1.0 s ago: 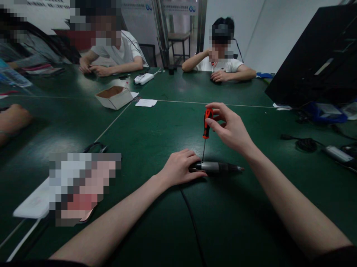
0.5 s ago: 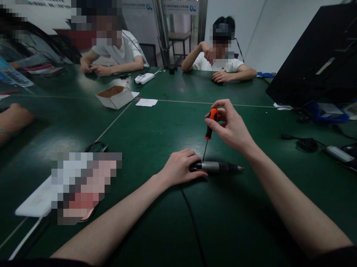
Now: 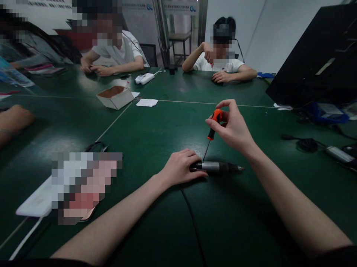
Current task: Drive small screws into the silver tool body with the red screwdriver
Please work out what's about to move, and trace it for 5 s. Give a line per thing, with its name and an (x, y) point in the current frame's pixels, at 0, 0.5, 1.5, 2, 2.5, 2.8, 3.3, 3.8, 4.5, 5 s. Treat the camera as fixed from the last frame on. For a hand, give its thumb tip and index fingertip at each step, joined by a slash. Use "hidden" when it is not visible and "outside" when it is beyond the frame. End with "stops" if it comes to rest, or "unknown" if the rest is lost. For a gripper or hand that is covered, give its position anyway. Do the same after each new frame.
red and black screwdriver: (213, 129) (211, 128) (207, 127) (211, 128) (212, 127) (216, 124) (208, 150) (209, 153) stops
right hand: (207, 122)/(216, 110) (207, 121)/(212, 110) (209, 120)/(206, 109) (207, 121)/(211, 110) (207, 122)/(214, 109) (213, 119)/(216, 106) (205, 153)/(203, 156) (205, 159)/(203, 161) (206, 159)/(203, 162) (203, 160)/(203, 161)

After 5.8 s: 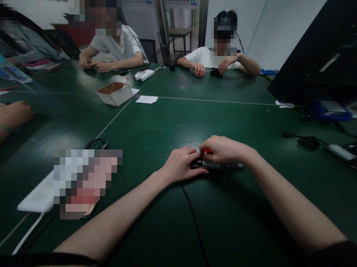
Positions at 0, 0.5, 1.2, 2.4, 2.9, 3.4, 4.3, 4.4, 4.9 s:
red and black screwdriver: (208, 151) (208, 150) (211, 145) (337, 214) hidden hidden (213, 151) (212, 151) (209, 152)
silver and black corded tool: (215, 165) (216, 164) (216, 164) (303, 195) (326, 195) outside stops
left hand: (207, 172)/(200, 161) (207, 172)/(200, 161) (207, 174)/(201, 162) (202, 158)/(203, 152) (202, 156)/(202, 153) (200, 155)/(201, 153) (199, 157)/(200, 156) (199, 157)/(200, 156) (199, 153)/(197, 155)
right hand: (204, 157)/(204, 159) (206, 156)/(204, 160) (205, 152)/(207, 147) (314, 207)/(306, 197) unknown

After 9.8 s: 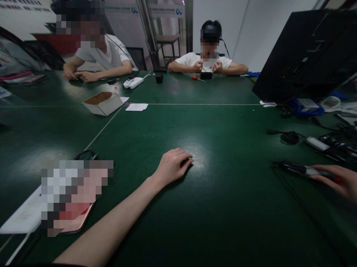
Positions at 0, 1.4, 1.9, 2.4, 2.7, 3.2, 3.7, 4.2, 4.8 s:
red and black screwdriver: hidden (220, 169) (216, 132) (207, 135) (199, 144) (196, 145) (196, 146) (194, 151) (192, 154)
left hand: (192, 160)/(192, 160) (191, 180)/(192, 171) (190, 179)/(191, 170) (190, 179)/(192, 171) (190, 177)/(192, 172) (190, 177)/(191, 172) (190, 177)/(191, 173) (190, 177)/(189, 176) (189, 176)/(188, 178)

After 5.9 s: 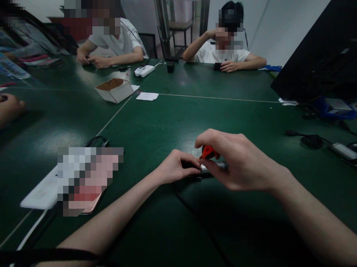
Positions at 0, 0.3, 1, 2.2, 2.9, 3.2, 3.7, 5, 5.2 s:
red and black screwdriver: (208, 152) (209, 150) (213, 146) (213, 147) (215, 148) stops
left hand: (201, 172)/(201, 173) (201, 171)/(201, 171) (203, 171)/(207, 171) (202, 168)/(206, 171) (203, 171)/(207, 169) stops
right hand: (205, 161)/(197, 151) (207, 160)/(198, 147) (208, 156)/(204, 140) (210, 159)/(205, 145) (211, 157)/(206, 144) (211, 158)/(207, 147) (209, 157)/(207, 149) (210, 157)/(208, 146) (211, 158)/(206, 145)

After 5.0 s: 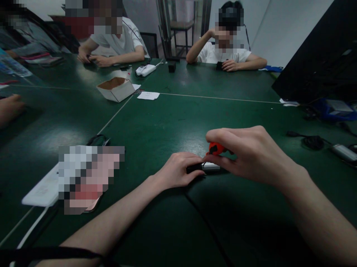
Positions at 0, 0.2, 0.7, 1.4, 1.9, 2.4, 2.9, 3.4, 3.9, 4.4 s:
right hand: (211, 156)/(210, 146) (212, 158)/(208, 145) (209, 155)/(211, 146) (211, 154)/(215, 145) (215, 153)/(212, 147) (219, 158)/(209, 144) (210, 157)/(218, 148) (215, 153)/(210, 138) (218, 153)/(209, 139) (216, 156)/(211, 141)

